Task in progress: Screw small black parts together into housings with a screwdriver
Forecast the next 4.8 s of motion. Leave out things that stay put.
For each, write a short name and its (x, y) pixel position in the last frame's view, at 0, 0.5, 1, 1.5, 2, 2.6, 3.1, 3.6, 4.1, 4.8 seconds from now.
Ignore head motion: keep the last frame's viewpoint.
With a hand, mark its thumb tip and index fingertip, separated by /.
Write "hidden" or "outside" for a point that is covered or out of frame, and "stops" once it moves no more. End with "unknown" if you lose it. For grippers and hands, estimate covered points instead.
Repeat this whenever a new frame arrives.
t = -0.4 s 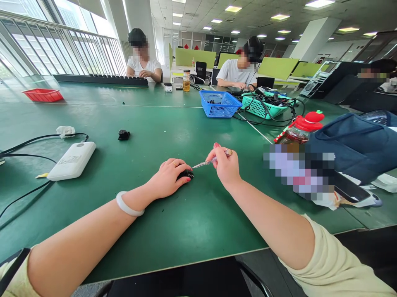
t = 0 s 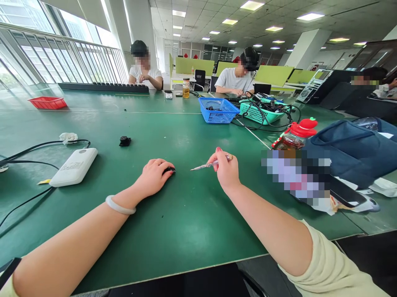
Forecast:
slim metal screwdriver: (212, 163) (205, 169) (204, 171) (203, 171) (202, 171) (202, 171) (202, 172) (201, 172) (207, 169) (200, 176)
black plastic housing: (169, 170) (117, 154) (111, 155) (109, 155) (110, 157) (110, 156) (109, 152) (110, 155) (169, 165) (181, 176)
flat black base plate: hidden hidden (114, 158) (112, 157) (113, 159) (114, 159) (114, 152) (115, 155) (174, 166) (189, 178)
left hand: (171, 170)/(173, 169) (122, 153)/(121, 153) (107, 145)/(107, 145) (107, 150)/(105, 149) (109, 150)/(103, 154) (109, 157)/(97, 156) (110, 154)/(108, 147) (113, 158)/(107, 146) (168, 167)/(169, 157) (185, 180)/(182, 174)
right hand: (214, 148)/(209, 167) (205, 153)/(203, 173) (205, 154)/(201, 174) (204, 154)/(201, 174) (202, 155)/(200, 174) (201, 157)/(199, 176) (200, 159)/(199, 178) (199, 160)/(198, 178) (206, 159)/(202, 177) (198, 170)/(199, 183)

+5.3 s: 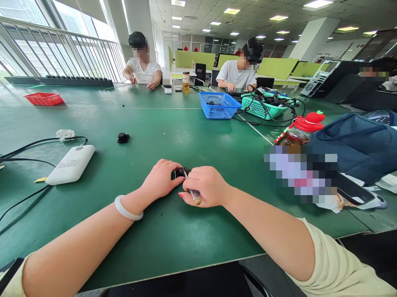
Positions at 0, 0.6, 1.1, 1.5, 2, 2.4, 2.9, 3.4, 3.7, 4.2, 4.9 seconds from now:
slim metal screwdriver: (191, 187) (202, 175) (201, 179) (190, 192) (202, 172) (200, 177) (201, 177) (197, 187) (194, 188) (201, 167) (205, 170)
small black and metal part: hidden hidden hidden hidden hidden hidden hidden hidden hidden (190, 163) (198, 158)
right hand: (181, 192)/(191, 194) (197, 166)/(201, 184) (196, 174)/(200, 188) (180, 196)/(192, 196) (201, 162)/(199, 179) (197, 174)/(198, 185) (197, 176)/(200, 185) (187, 191)/(197, 193) (183, 194)/(193, 193) (196, 163)/(201, 174) (201, 160)/(201, 178)

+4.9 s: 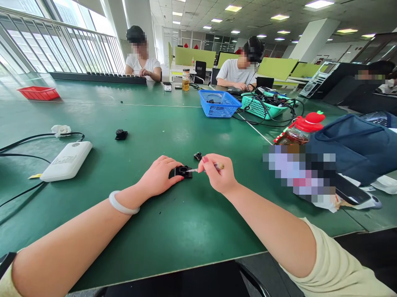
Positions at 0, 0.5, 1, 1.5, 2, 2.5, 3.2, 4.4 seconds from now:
slim metal screwdriver: (205, 168) (201, 173) (200, 171) (210, 161) (211, 154) (206, 156) (203, 166) (208, 163)
black plastic housing: (182, 172) (182, 171) (182, 171) (184, 167) (183, 170) (183, 173) (181, 172) (110, 140)
small black and metal part: (198, 156) (198, 156) (198, 156) (198, 156) (196, 157) (191, 159) (185, 170) hidden
flat black base plate: (188, 175) (188, 175) (188, 174) (177, 168) (166, 168) hidden hidden hidden
left hand: (183, 177)/(183, 169) (184, 177)/(183, 168) (184, 176)/(184, 168) (179, 169)/(183, 158) (170, 173)/(166, 160) (189, 180)/(192, 162) (188, 176)/(188, 167) (115, 142)/(118, 137)
right hand: (202, 158)/(201, 177) (197, 166)/(198, 182) (194, 164)/(198, 179) (212, 147)/(205, 166) (209, 143)/(208, 159) (205, 147)/(203, 161) (199, 156)/(196, 173) (209, 151)/(202, 169)

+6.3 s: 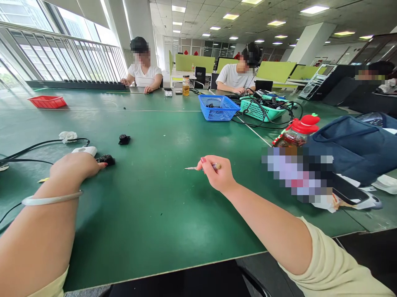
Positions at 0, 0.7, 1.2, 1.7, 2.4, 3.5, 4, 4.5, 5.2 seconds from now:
slim metal screwdriver: (203, 167) (203, 168) (202, 169) (200, 160) (206, 170) (200, 182) (202, 178) (213, 159) (209, 159)
black plastic housing: (108, 160) (109, 158) (110, 160) (151, 157) (185, 172) stops
flat black base plate: hidden (112, 163) (116, 162) (156, 159) (191, 175) hidden (190, 176) stops
left hand: (111, 160)/(96, 162) (104, 159)/(109, 148) (112, 164)/(110, 152) (151, 159)/(151, 155) (187, 176)/(188, 167) stops
right hand: (202, 158)/(200, 175) (201, 159)/(202, 178) (200, 160)/(201, 179) (197, 159)/(195, 165) (203, 160)/(205, 178) (189, 181)/(194, 189) (196, 175)/(198, 186) (215, 144)/(212, 163) (214, 149)/(211, 156)

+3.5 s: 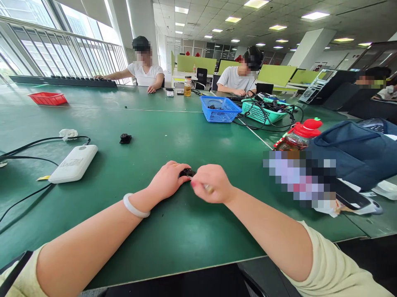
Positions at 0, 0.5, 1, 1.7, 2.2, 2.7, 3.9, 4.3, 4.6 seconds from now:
slim metal screwdriver: (202, 184) (205, 180) (215, 161) (211, 161) stops
right hand: (191, 183)/(196, 191) (198, 177)/(200, 188) (218, 146)/(215, 165) (216, 150)/(213, 158) (217, 150)/(214, 157) (217, 146)/(214, 157) (213, 149)/(212, 159) (219, 145)/(217, 158) (214, 147)/(214, 160)

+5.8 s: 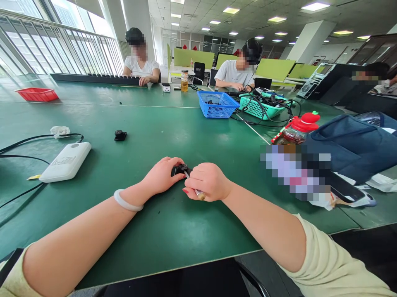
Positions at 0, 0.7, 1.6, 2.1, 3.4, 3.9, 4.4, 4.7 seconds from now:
slim metal screwdriver: (194, 184) (204, 164) (204, 169) (202, 166) (202, 159) (203, 164) (209, 157) (207, 158)
black plastic housing: (180, 171) (180, 171) (181, 171) (181, 168) (183, 167) (180, 169) (144, 157) (109, 149)
left hand: (183, 173)/(184, 167) (185, 177)/(187, 158) (185, 177)/(186, 162) (183, 172)/(186, 161) (180, 170)/(185, 157) (186, 174)/(190, 167) (149, 157)/(151, 159) (119, 147)/(117, 149)
right hand: (181, 189)/(196, 192) (202, 153)/(200, 170) (200, 159)/(202, 176) (200, 156)/(198, 171) (198, 151)/(200, 166) (199, 153)/(198, 169) (211, 144)/(205, 162) (207, 145)/(203, 163)

